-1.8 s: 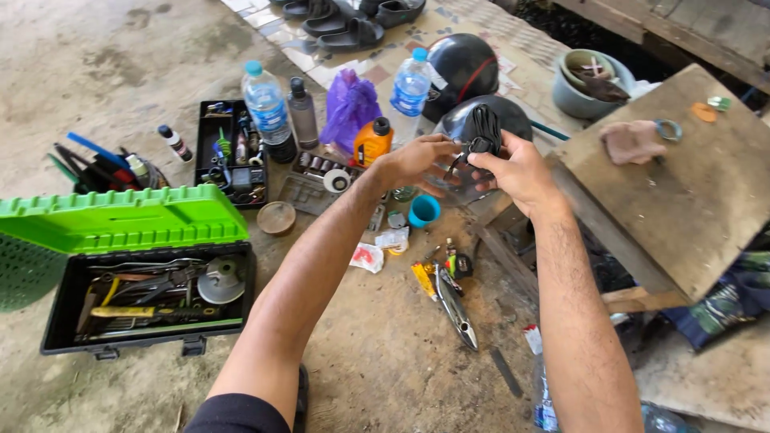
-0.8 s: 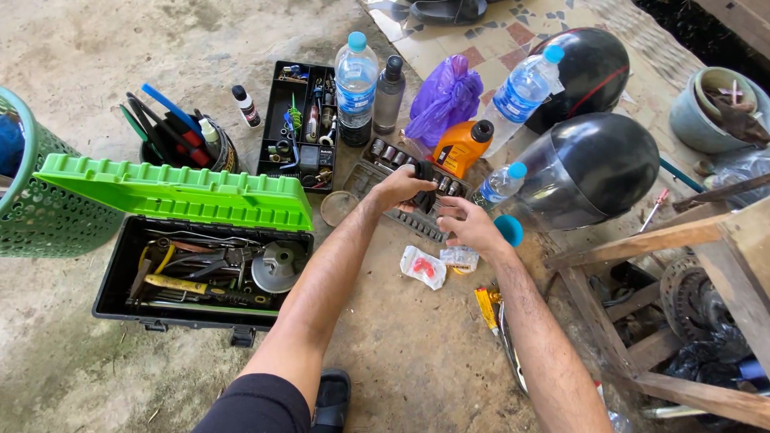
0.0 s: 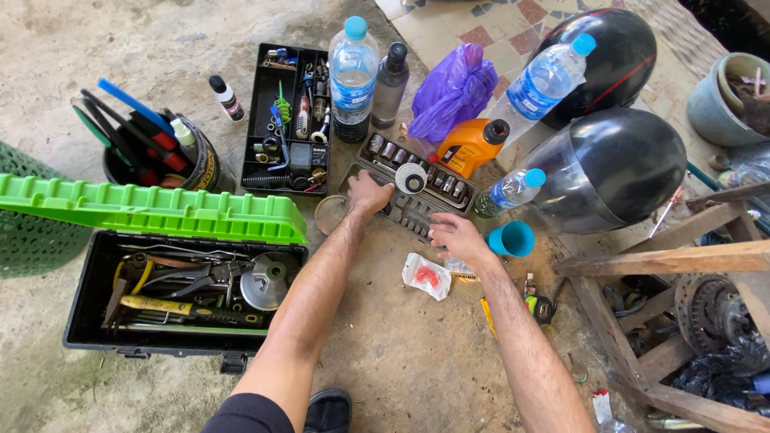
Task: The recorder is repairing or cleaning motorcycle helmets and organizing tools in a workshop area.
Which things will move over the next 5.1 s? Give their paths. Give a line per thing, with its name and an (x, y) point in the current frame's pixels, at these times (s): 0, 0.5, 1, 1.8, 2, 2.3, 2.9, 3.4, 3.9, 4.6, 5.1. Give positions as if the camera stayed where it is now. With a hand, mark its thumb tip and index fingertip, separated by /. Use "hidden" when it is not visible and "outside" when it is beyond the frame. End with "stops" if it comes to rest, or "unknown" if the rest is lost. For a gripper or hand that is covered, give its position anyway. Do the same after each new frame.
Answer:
wooden stool: (686, 307) (686, 307) (686, 307) (686, 307) outside outside outside outside stops
left hand: (393, 187)/(368, 173) (404, 189)/(382, 175) (519, 244)/(502, 236) outside/(739, 269) outside/(720, 256) outside/(725, 257) outside/(734, 262) (714, 315)/(689, 268) (626, 299)/(620, 272) (564, 289)/(570, 276) (561, 291)/(560, 279)
right hand: (432, 235)/(432, 218) (476, 254)/(474, 234) (594, 309)/(589, 279) outside outside outside outside outside (728, 340)/(736, 341) (605, 301)/(624, 281) (597, 294)/(605, 283)

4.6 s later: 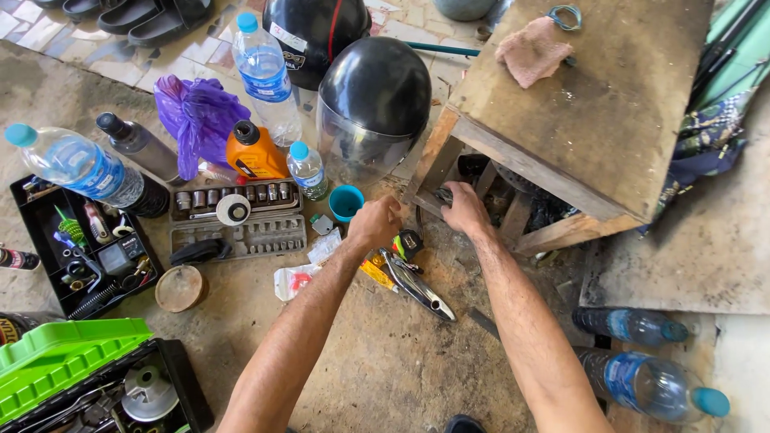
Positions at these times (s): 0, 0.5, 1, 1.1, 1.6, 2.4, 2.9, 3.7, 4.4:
long black rubber strip: (427, 209) (426, 208) (423, 193) (421, 191) (427, 188) (415, 145) (424, 102) (353, 185) (346, 157)
left hand: (396, 224)/(397, 210) (398, 227)/(393, 217) (407, 220)/(403, 196) (412, 222)/(406, 187) (431, 187)/(423, 170) (390, 119)/(396, 133) (344, 188)/(335, 185) (336, 136)/(347, 134) (284, 98)/(297, 99)
right hand: (443, 209)/(449, 181) (443, 204)/(447, 191) (433, 182)/(436, 179) (428, 179)/(431, 174) (444, 156)/(439, 143) (445, 134)/(444, 114) (496, 76)/(485, 67) (377, 193)/(371, 149) (424, 168)/(419, 160)

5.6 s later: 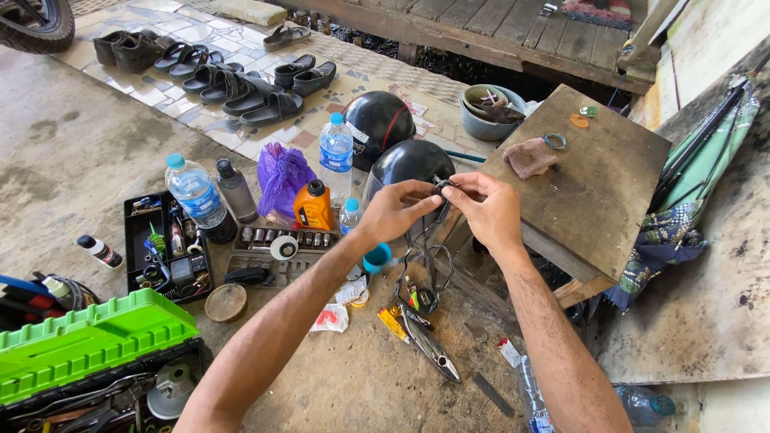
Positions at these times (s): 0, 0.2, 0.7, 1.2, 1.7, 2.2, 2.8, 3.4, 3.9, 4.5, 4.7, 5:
long black rubber strip: (427, 235) (424, 232) (419, 229) (412, 228) (418, 230) (409, 243) (410, 233) (411, 231) (416, 230) (410, 240) (410, 243) (406, 234)
left hand: (436, 199)/(432, 189) (437, 189)/(437, 183) (432, 184)/(431, 180) (428, 172)/(434, 181) (435, 181)/(440, 184) (451, 194)/(442, 191) (440, 181)/(435, 170) (439, 181)/(438, 170) (443, 180)/(439, 171) (441, 197)/(432, 183) (440, 199)/(432, 188) (433, 188)/(429, 179)

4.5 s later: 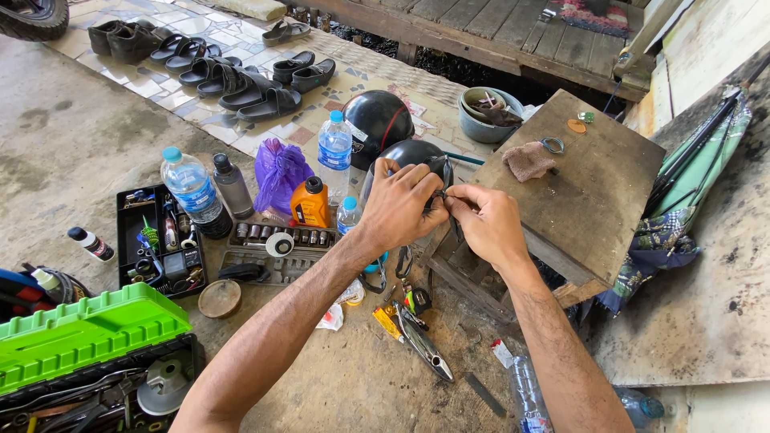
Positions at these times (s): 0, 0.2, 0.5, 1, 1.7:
left hand: (441, 204)/(433, 190) (441, 207)/(433, 195) (433, 194)/(430, 186) (430, 181)/(435, 190) (445, 198)/(440, 183)

